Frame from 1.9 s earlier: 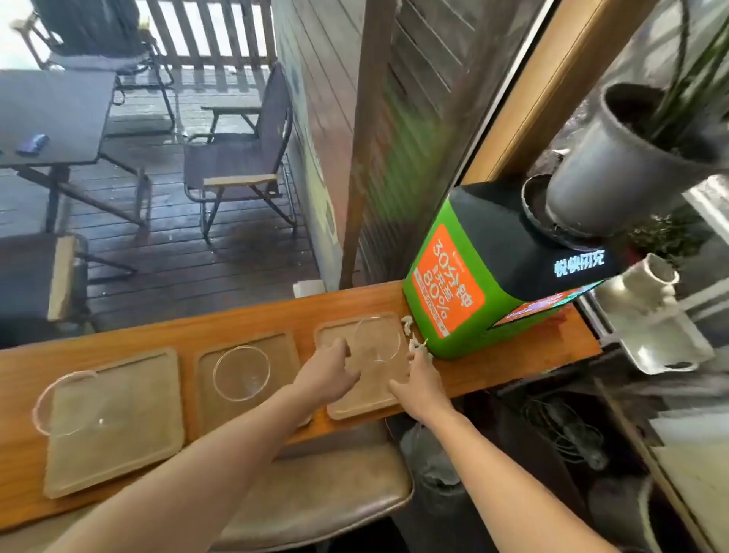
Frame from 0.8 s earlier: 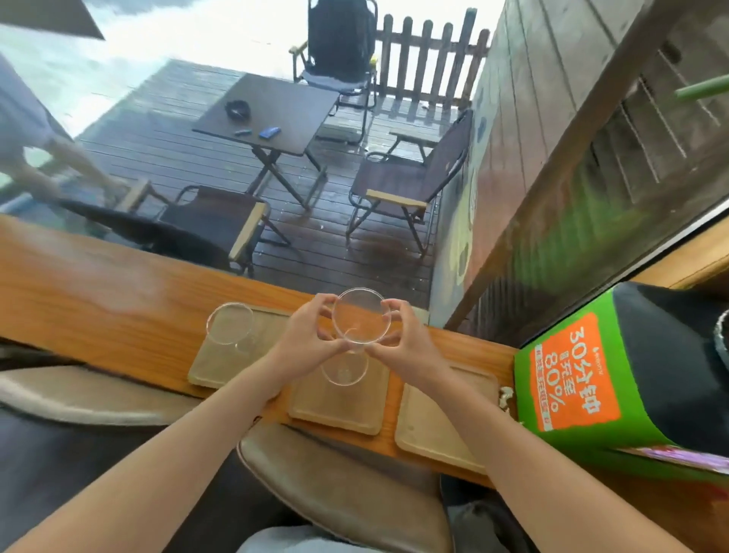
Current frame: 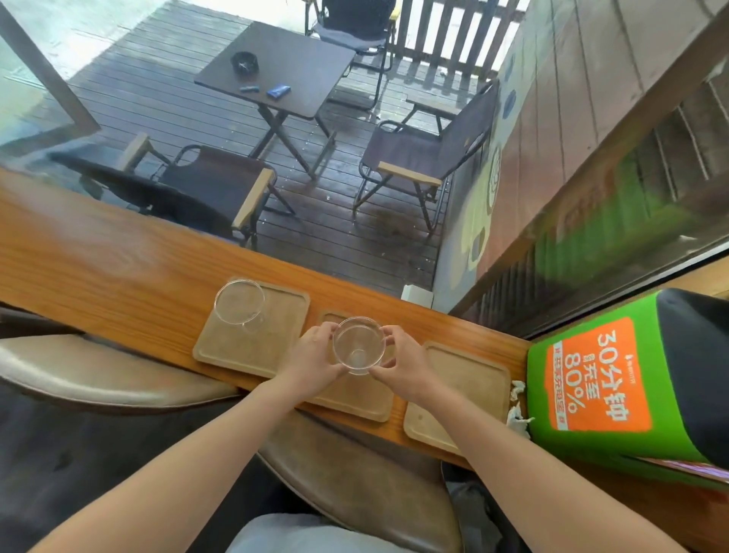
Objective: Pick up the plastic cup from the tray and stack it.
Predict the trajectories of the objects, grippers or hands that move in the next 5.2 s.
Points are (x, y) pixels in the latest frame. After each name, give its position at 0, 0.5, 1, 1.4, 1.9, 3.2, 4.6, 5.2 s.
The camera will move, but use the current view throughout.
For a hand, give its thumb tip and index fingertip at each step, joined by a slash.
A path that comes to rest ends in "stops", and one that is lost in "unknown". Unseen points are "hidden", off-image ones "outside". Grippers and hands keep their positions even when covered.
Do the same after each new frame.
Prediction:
clear plastic cup: (240, 304) (240, 304) (240, 304) (240, 304) (236, 302) (362, 311) (357, 349) (357, 349)
left hand: (355, 364)/(341, 325) (351, 370)/(338, 322) (296, 338)/(294, 330) (233, 351)/(228, 348) (240, 323)/(223, 293) (357, 333)/(358, 293) (350, 368)/(351, 321) (348, 368)/(346, 326)
right hand: (360, 367)/(373, 330) (365, 371)/(374, 340) (365, 329)/(369, 309) (270, 328)/(277, 304) (243, 319)/(253, 287) (351, 331)/(383, 306) (354, 371)/(377, 342) (358, 375)/(383, 348)

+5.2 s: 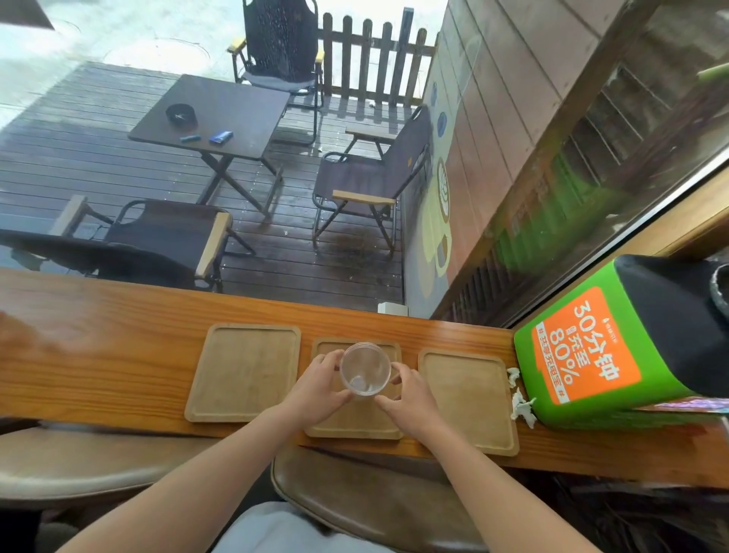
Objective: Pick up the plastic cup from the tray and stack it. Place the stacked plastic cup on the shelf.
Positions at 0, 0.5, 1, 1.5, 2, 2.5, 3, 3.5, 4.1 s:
clear plastic cup: (364, 371) (364, 373) (366, 379) (462, 405) outside outside outside outside outside
clear plastic cup: (364, 373) (364, 375) (364, 383) (460, 411) outside outside outside outside outside
clear plastic cup: (364, 368) (364, 371) (367, 376) (471, 406) outside outside outside outside outside
left hand: (359, 389)/(348, 349) (346, 401)/(346, 358) (358, 395)/(350, 362) (463, 427)/(449, 385) outside outside outside outside outside
right hand: (370, 395)/(387, 362) (364, 398)/(381, 361) (357, 403)/(381, 370) (458, 432)/(482, 393) outside outside outside outside outside

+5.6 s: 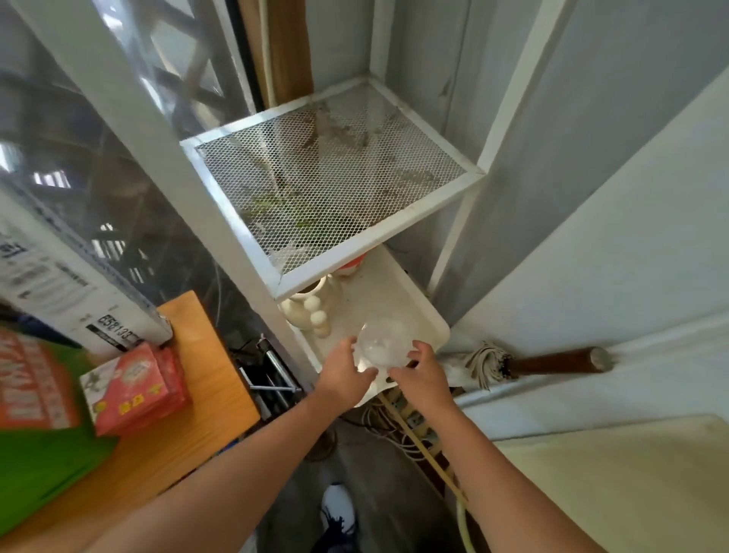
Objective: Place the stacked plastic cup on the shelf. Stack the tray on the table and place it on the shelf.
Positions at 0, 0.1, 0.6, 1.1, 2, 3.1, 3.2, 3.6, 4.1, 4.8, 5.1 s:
left hand: (376, 367)/(359, 337) (372, 377)/(353, 350) outside outside outside outside outside outside outside outside outside
right hand: (388, 367)/(409, 341) (387, 379)/(404, 357) (132, 544)/outside outside outside outside outside outside outside outside outside

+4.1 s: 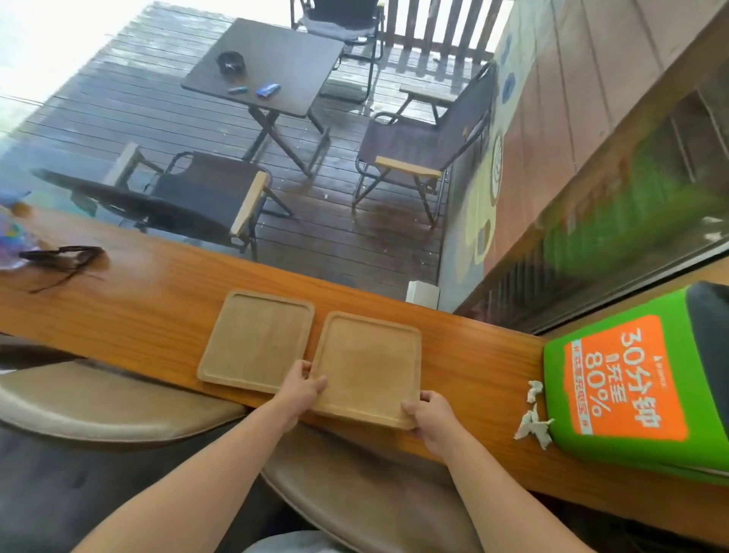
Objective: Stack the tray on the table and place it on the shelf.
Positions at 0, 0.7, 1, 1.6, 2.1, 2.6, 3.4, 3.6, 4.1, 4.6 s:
square wooden tray: (257, 341) (257, 341) (257, 341) (257, 341) (257, 341) (257, 341) (262, 345) (257, 350) (319, 344) (371, 378)
left hand: (325, 377)/(317, 370) (321, 381)/(312, 366) (322, 385)/(313, 369) (313, 381)/(304, 366) (310, 381)/(304, 365) (263, 352)/(267, 348) (224, 342)/(206, 344) (209, 332)/(197, 343) (270, 324)/(270, 328) (331, 359)/(328, 358)
right hand: (401, 404)/(407, 397) (402, 405)/(408, 396) (397, 409)/(405, 399) (391, 409)/(399, 403) (388, 406)/(400, 404) (334, 355)/(335, 356) (268, 339)/(313, 340) (283, 343)/(301, 345) (355, 350)/(371, 341) (413, 389)/(413, 388)

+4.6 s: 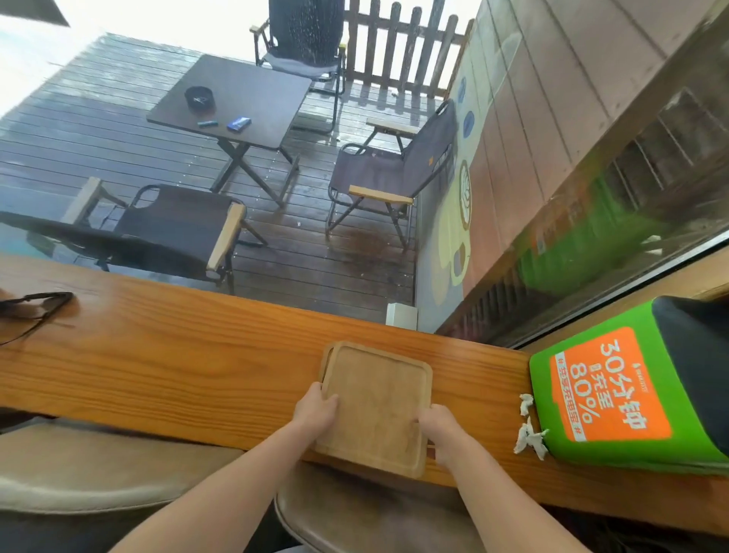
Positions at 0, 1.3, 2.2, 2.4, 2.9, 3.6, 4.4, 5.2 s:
square wooden tray: (326, 359) hidden hidden hidden hidden hidden (462, 516) outside
square wooden tray: hidden hidden hidden hidden hidden hidden (459, 511) outside
square wooden tray: (374, 407) (364, 403) (361, 405) (364, 405) (363, 405) (377, 401) (501, 442) outside
left hand: (335, 392)/(330, 391) (323, 400)/(317, 393) (321, 399)/(313, 400) (324, 401)/(317, 399) (327, 385)/(311, 400) (344, 377)/(331, 401) (467, 398)/(435, 407) outside
right hand: (419, 415)/(416, 414) (390, 404)/(412, 404) (388, 414)/(400, 420) (391, 419)/(401, 421) (391, 410)/(404, 423) (411, 396)/(410, 417) (553, 482)/(538, 482) outside

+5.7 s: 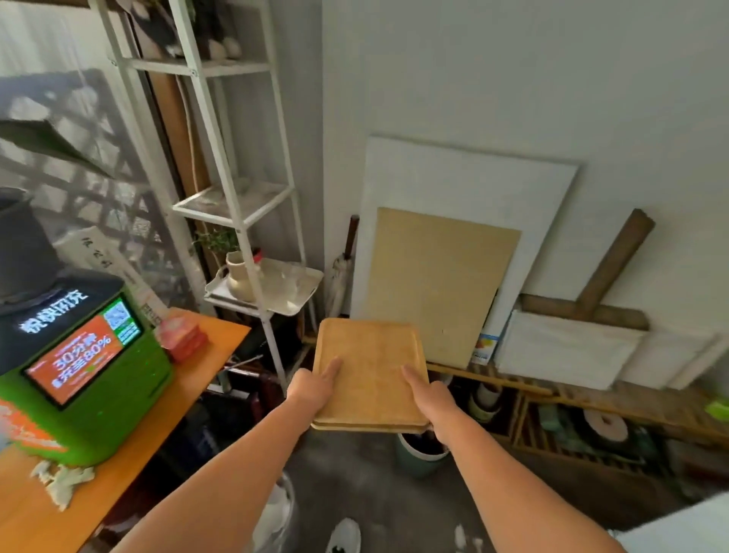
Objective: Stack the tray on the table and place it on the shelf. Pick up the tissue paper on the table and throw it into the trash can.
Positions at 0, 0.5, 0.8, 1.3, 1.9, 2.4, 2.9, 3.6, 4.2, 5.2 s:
square wooden tray: (370, 426) (345, 321) (324, 289) (301, 231) (273, 207) (263, 206) (266, 207) (265, 198) hidden hidden
square wooden tray: (370, 430) (346, 323) (325, 292) (301, 232) (274, 209) (265, 208) (268, 209) (267, 201) hidden hidden
square wooden tray: (369, 372) (345, 289) (323, 264) (290, 214) (249, 204) (235, 206) (235, 207) (230, 198) stops
left hand: (340, 356)/(317, 381) (320, 267)/(301, 289) (300, 240)/(284, 263) (269, 192)/(255, 217) (237, 184)/(233, 206) (229, 192)/(229, 204) (229, 197)/(224, 210) (257, 200)/(251, 203) (257, 366)/(244, 370) (96, 515)/(96, 523)
right hand: (403, 362)/(417, 385) (370, 269)/(381, 294) (344, 243)/(354, 268) (309, 189)/(319, 210) (263, 173)/(271, 190) (248, 176)/(256, 189) (253, 182)/(261, 191) (280, 192)/(285, 197) (272, 339)/(282, 337) (155, 458)/(164, 457)

